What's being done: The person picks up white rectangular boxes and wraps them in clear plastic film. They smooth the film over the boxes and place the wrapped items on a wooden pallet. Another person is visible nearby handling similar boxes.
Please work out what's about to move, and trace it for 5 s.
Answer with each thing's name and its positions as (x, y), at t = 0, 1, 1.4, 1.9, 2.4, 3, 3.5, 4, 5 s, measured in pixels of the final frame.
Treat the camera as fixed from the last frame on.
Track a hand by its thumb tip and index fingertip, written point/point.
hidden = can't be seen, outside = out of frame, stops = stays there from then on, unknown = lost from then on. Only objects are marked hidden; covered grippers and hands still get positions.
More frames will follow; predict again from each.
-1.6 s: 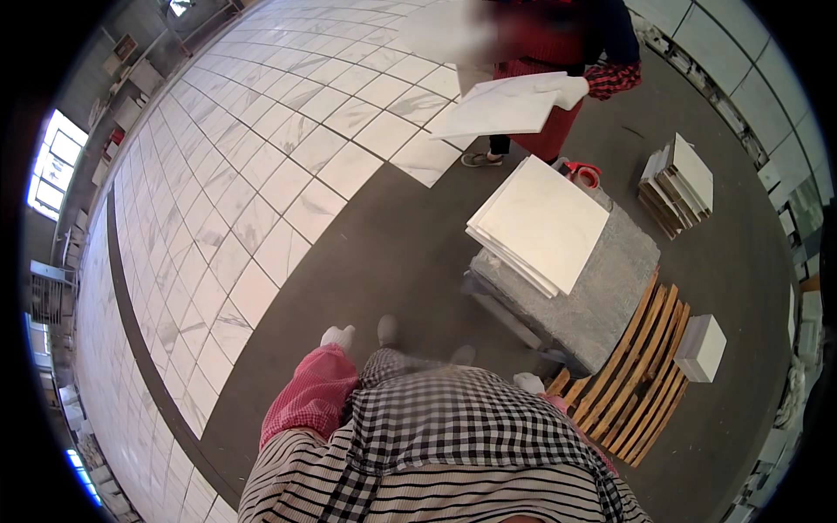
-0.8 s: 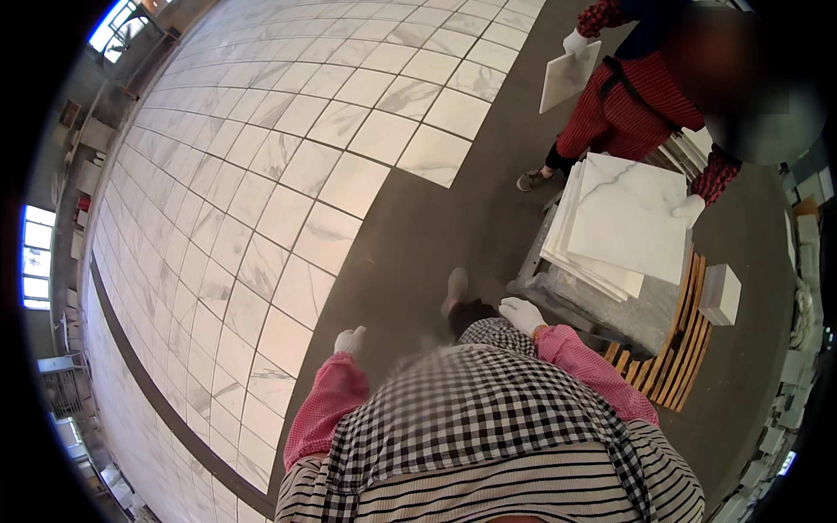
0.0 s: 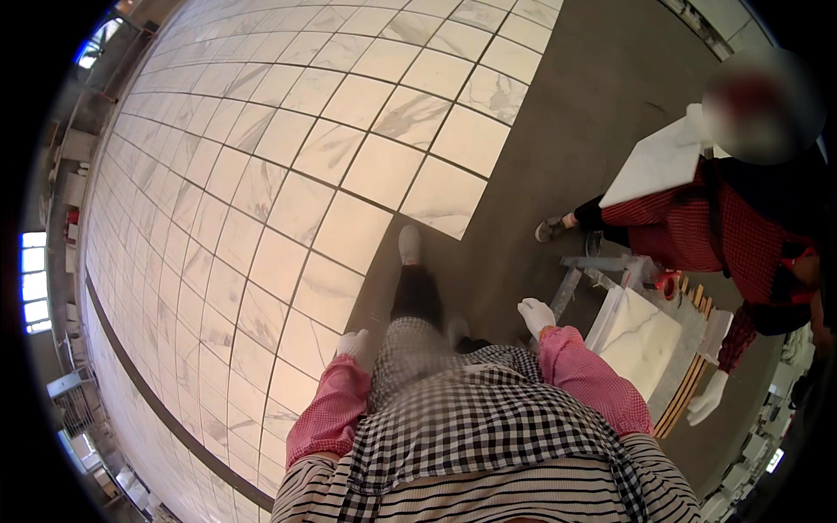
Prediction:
white marble tile with a gray vein: (442, 197) (442, 197) (442, 196) (420, 201) (474, 197) (577, 358) (623, 371) (625, 358) (634, 356)
left hand: (367, 329)/(364, 339) (443, 240)/(442, 245) (442, 233)/(441, 240) (428, 245)/(427, 250) (422, 221)/(425, 223) (576, 303)/(562, 299) (642, 332)/(638, 314) (635, 354)/(632, 345) (453, 120)/(444, 124)
right hand: (519, 305)/(520, 303) (454, 183)/(462, 175) (457, 179)/(464, 176) (441, 205)/(444, 210) (478, 225)/(485, 237) (581, 416)/(567, 419) (613, 411)/(595, 417) (617, 412)/(616, 422) (513, 168)/(520, 172)

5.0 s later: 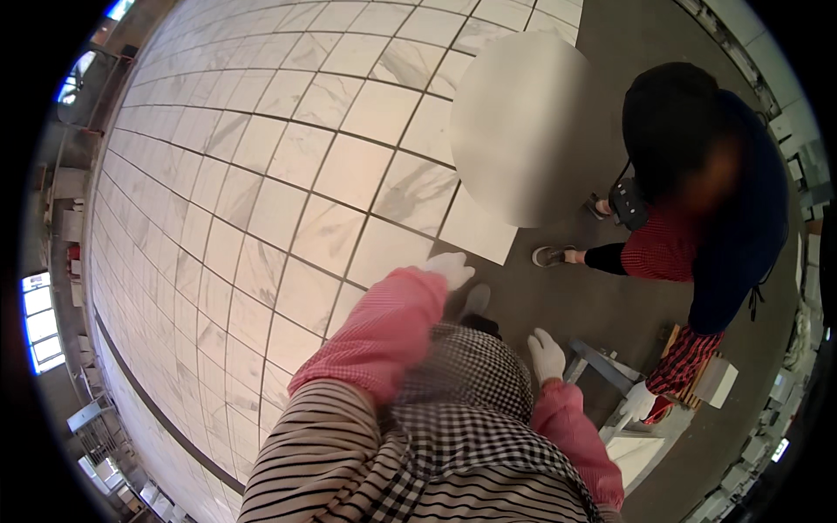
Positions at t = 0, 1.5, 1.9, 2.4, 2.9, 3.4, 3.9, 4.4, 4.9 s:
plain white marble tile: (480, 228) (472, 251) (526, 302) (568, 508) outside outside (619, 516) (645, 463) (651, 460)
left hand: (470, 269)/(459, 265) (463, 316)/(460, 322) (458, 304)/(451, 308) (545, 448)/(543, 440) (541, 519)/(534, 513) outside (607, 518)/(599, 514) (623, 471)/(614, 465) (628, 476)/(620, 470)
right hand: (532, 337)/(538, 330) (480, 254)/(480, 258) (522, 346)/(523, 349) outside/(551, 517) outside outside (638, 522)/(635, 520) (670, 459)/(664, 456) (667, 452)/(663, 449)

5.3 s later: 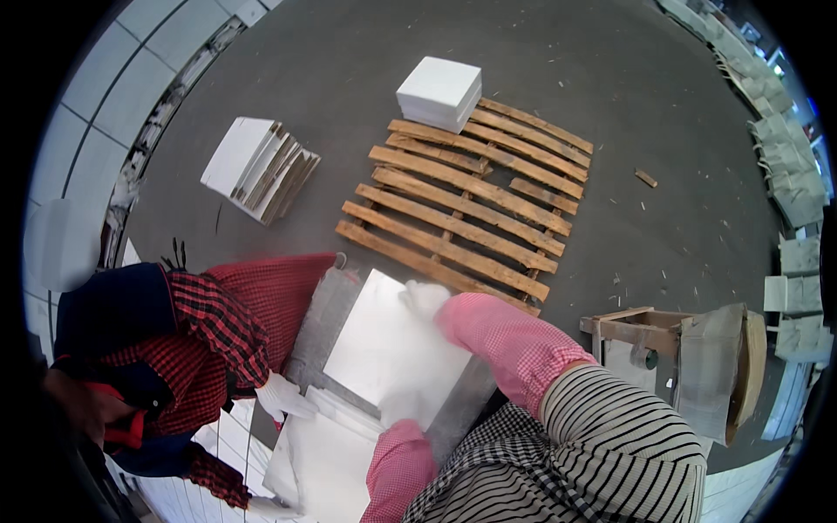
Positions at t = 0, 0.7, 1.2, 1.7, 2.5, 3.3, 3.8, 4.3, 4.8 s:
clear plastic film sheet: hidden hidden hidden (733, 360) (733, 374) (721, 366) (667, 403) (551, 433) (473, 408)
left hand: (419, 390)/(406, 398) (452, 405)/(433, 401) (529, 418)/(508, 414) (675, 387)/(662, 374) (715, 372)/(710, 372) (686, 389)/(675, 337) (617, 436)/(621, 432) (513, 469)/(513, 467) (451, 437)/(454, 437)
right hand: (401, 297)/(411, 291) (658, 350)/(654, 345) (725, 381)/(735, 362) (742, 369)/(737, 366) (741, 392)/(744, 379) (725, 375)/(730, 372) (636, 441)/(636, 435) (584, 447)/(581, 442) (491, 379)/(492, 370)

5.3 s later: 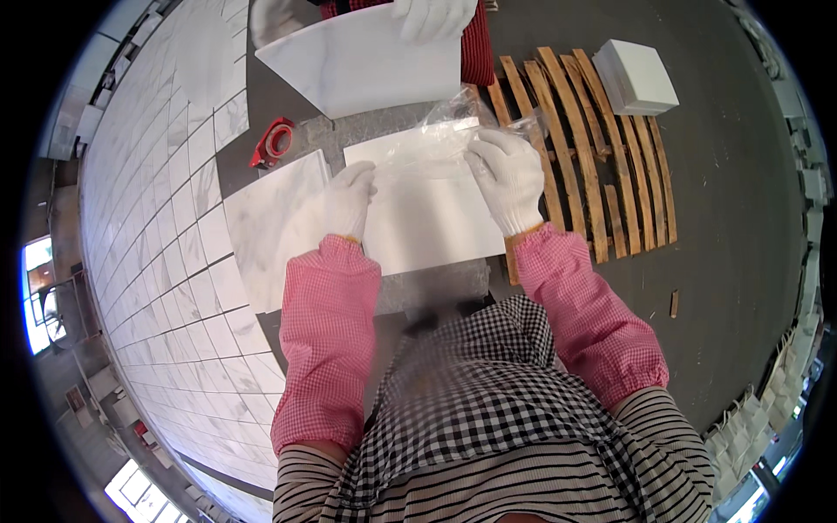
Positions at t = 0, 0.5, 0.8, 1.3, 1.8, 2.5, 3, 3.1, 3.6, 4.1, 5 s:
white marble tile with a gray vein: (366, 63) (366, 63) (366, 63) (366, 63) (366, 63) (366, 63) (366, 63) (366, 63) (366, 63) (366, 63) (419, 199)
clear plastic film sheet: (445, 137) (493, 144) (467, 181) (431, 198) (420, 206) (418, 207) (439, 220) (440, 233) (436, 259) hidden hidden
left hand: (370, 175)/(374, 170) (411, 130)/(417, 129) (396, 147)/(407, 144) (366, 156)/(373, 152) (353, 166)/(364, 154) (384, 199)/(381, 163) (356, 198)/(363, 161) (354, 190)/(363, 151) (363, 162)/(365, 128) (333, 147)/(324, 128) (362, 229)/(355, 204)
right hand: (474, 160)/(478, 152) (483, 209)/(484, 201) (450, 233)/(449, 219) (406, 247)/(407, 233) (381, 270)/(380, 255) (369, 266)/(367, 250) (367, 270)/(366, 253) (368, 270)/(366, 253) (368, 285)/(368, 270) (483, 280)/(496, 272) (488, 239)/(510, 230)

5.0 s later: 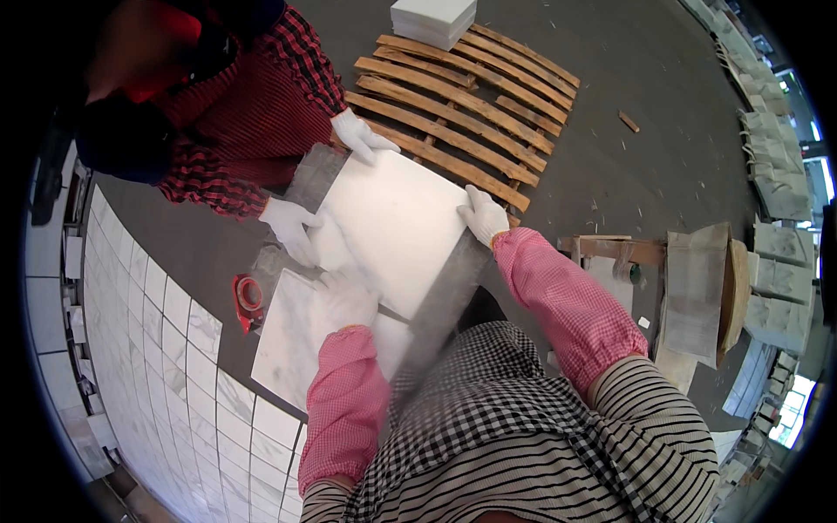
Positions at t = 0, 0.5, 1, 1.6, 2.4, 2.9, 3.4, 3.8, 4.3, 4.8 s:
clear plastic film sheet: hidden hidden hidden (736, 294) (658, 251) (632, 282) (626, 287) (617, 258) (540, 148) (430, 171)
left hand: (372, 290)/(349, 277) (374, 289)/(350, 277) (431, 292)/(412, 284) (649, 285)/(637, 262) (654, 265)/(649, 259) (614, 288)/(623, 237) (598, 288)/(624, 242) (580, 250)/(578, 245) (455, 168)/(452, 166) (350, 205)/(349, 200)
right hand: (464, 207)/(472, 186) (590, 245)/(601, 229) (720, 294)/(717, 301) (728, 296)/(730, 292) (689, 265)/(701, 231) (641, 272)/(641, 268) (639, 285)/(639, 286) (641, 273)/(644, 272) (553, 217)/(558, 217) (454, 233)/(450, 229)

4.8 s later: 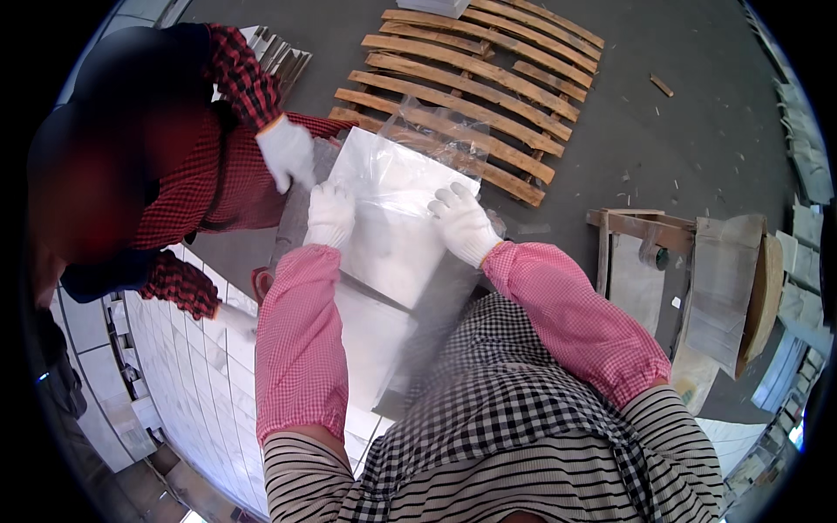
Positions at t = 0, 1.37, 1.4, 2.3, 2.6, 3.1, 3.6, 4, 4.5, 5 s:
clear plastic film sheet: (418, 160) (379, 201) (377, 203) (384, 217) (386, 214) (402, 227) (444, 237) hidden hidden hidden
left hand: (344, 201)/(343, 195) (333, 239)/(325, 232) (334, 241)/(325, 233) (357, 269)/(327, 237) (349, 266)/(321, 235) (335, 260)/(307, 229) (311, 242)/(303, 233) (309, 241)/(302, 230) (275, 249)/(270, 245) (349, 265)/(332, 257)
right hand: (444, 223)/(441, 219) (390, 279)/(389, 265) (391, 280)/(390, 268) (419, 308)/(405, 294) (420, 309)/(405, 294) (419, 310)/(403, 294) (422, 309)/(407, 297) (435, 316)/(425, 308) (552, 302)/(554, 282) (736, 288)/(748, 280)

